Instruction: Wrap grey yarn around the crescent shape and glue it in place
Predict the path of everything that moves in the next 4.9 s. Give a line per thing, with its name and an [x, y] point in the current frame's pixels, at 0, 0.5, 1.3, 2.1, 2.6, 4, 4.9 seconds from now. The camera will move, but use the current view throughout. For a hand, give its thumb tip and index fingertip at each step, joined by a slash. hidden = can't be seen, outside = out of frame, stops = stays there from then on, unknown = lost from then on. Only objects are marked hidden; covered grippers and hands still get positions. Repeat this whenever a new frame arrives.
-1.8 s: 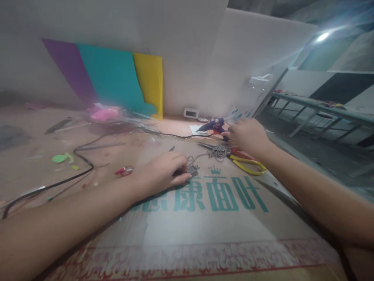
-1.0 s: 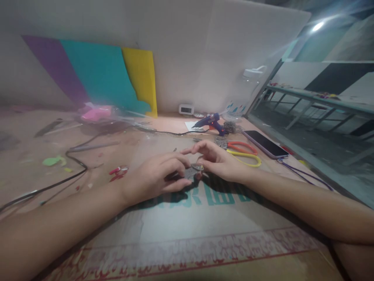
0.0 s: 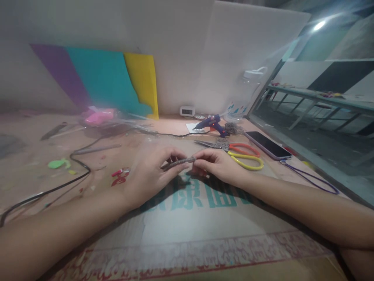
grey yarn-wrapped crescent: [178, 163] [187, 168] [185, 172] [187, 173] [186, 174] [176, 169] [183, 190]
left hand: [186, 165]/[185, 161] [183, 169]/[187, 170] [183, 171]/[187, 173] [184, 174]/[187, 175] [184, 174]/[187, 175] [181, 170]/[183, 168] [190, 162]/[192, 157]
right hand: [191, 164]/[188, 162] [196, 172]/[188, 160] [199, 171]/[195, 167] [195, 181]/[196, 173] [199, 174]/[198, 178] [206, 164]/[200, 167] [196, 156]/[194, 158]

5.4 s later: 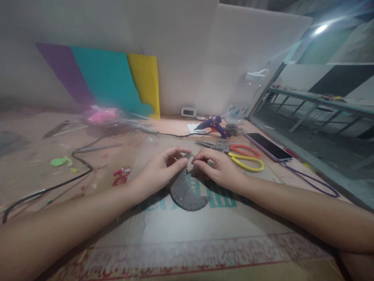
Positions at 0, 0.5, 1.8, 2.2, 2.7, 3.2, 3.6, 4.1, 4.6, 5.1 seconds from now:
grey yarn-wrapped crescent: [183, 192] [176, 196] [177, 196] [179, 200] [176, 190] [175, 192] [173, 197] [174, 197] [173, 194] [174, 190]
grey yarn: [220, 148] [217, 150] [213, 156] [217, 149] [213, 156] [212, 157] [212, 159] [211, 159] [207, 163] [207, 163]
left hand: [189, 159]/[192, 153] [187, 158]/[187, 157] [188, 160]/[188, 150] [192, 168]/[194, 158] [190, 162]/[190, 164] [190, 162]/[190, 165] [190, 163]/[187, 171] [190, 162]/[188, 170] [189, 160]/[186, 169] [189, 158]/[186, 165]
right hand: [194, 162]/[193, 166] [195, 169]/[195, 176] [198, 158]/[193, 156] [193, 164]/[191, 162] [199, 153]/[197, 154] [197, 157]/[196, 158] [196, 160]/[195, 161] [196, 160]/[193, 159] [201, 152]/[202, 150] [202, 150]/[203, 152]

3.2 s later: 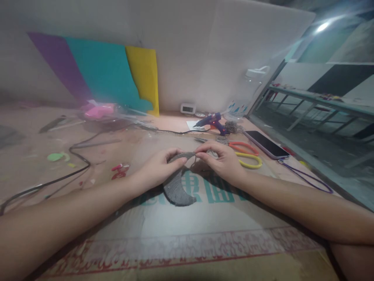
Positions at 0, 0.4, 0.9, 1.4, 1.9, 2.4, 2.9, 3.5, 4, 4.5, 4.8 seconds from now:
grey yarn: [212, 154] [212, 155] [211, 155] [206, 159] [206, 159] [209, 157] [213, 152] [217, 145] stops
blue hot glue gun: [212, 121] [212, 121] [212, 121] [212, 121] [212, 121] [212, 121] [212, 121] [212, 121] [212, 120] [216, 115] [226, 108]
left hand: [189, 159]/[189, 162] [189, 159]/[186, 167] [189, 158]/[187, 166] [188, 157]/[185, 165] [188, 154]/[185, 162] [187, 153]/[183, 160] [188, 154]/[185, 163] [186, 153]/[183, 160] stops
right hand: [196, 154]/[196, 155] [195, 157]/[194, 158] [195, 156]/[192, 156] [200, 149]/[201, 146] [201, 146]/[202, 149] [210, 133]/[210, 146] [197, 156]/[192, 149] [218, 125]/[220, 130] [221, 127]/[222, 124] [223, 127]/[222, 119] [226, 119]/[228, 116]

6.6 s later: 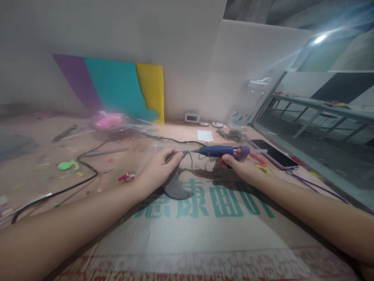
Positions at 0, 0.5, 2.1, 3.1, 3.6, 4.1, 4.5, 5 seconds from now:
grey yarn-wrapped crescent: [173, 187] [173, 187] [176, 190] [177, 188] [186, 194] [191, 204] [191, 195] [198, 184]
grey yarn: [213, 162] [213, 162] [213, 162] [213, 162] [224, 154] [224, 155] [213, 162] [213, 158]
blue hot glue gun: [222, 152] [221, 153] [222, 130] stops
left hand: [182, 153]/[180, 161] [183, 153]/[180, 162] [188, 158]/[184, 166] [187, 157]/[185, 165] [192, 167]/[194, 150] [196, 176]/[204, 161] [190, 166]/[195, 155] [189, 165]/[190, 149]
right hand: [219, 155]/[226, 166] [218, 155]/[224, 163] [223, 135]/[223, 133] [241, 122]/[243, 128] [198, 167]/[198, 165] [199, 167]/[194, 168] [209, 159]/[207, 154] [218, 145]/[215, 150]

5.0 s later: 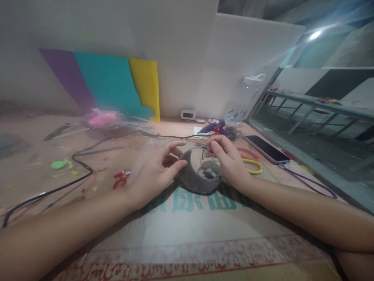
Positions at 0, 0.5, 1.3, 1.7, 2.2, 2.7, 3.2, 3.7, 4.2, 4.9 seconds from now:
grey yarn-wrapped crescent: [193, 180] [190, 174] [192, 166] [192, 167] [190, 166] [191, 167] [190, 168] [190, 179] [190, 183] [169, 192]
grey yarn: [208, 154] [203, 155] [218, 150] [219, 149] [219, 150] [219, 150] [218, 150] [215, 156] [218, 149] [217, 149]
left hand: [184, 161]/[185, 145] [180, 157]/[182, 143] [187, 171]/[193, 155] [187, 171]/[192, 164] [188, 170]/[186, 159] [191, 169]/[185, 158] [186, 168]/[187, 162] [186, 163]/[186, 161] [187, 161]/[185, 158] [185, 155]/[186, 158]
right hand: [212, 141]/[209, 145] [208, 144]/[203, 144] [195, 173]/[194, 175] [195, 174]/[196, 178] [194, 174]/[193, 176] [194, 174]/[194, 176] [193, 175]/[193, 175] [200, 157]/[201, 156] [196, 167]/[192, 167] [198, 173]/[194, 173]

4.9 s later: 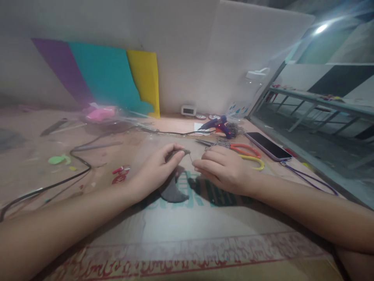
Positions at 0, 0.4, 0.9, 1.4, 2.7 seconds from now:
grey yarn-wrapped crescent: [169, 188] [165, 198] [165, 207] [166, 195] [168, 194]
grey yarn: [219, 145] [205, 165] [207, 165] [219, 146] [216, 149]
left hand: [186, 152]/[187, 154] [192, 164]/[194, 165] [196, 174]/[198, 175] [189, 159]/[189, 161] [188, 158]/[186, 162]
right hand: [199, 169]/[195, 169] [206, 166]/[200, 167] [202, 159]/[201, 162] [205, 175]/[198, 175] [218, 134]/[218, 129]

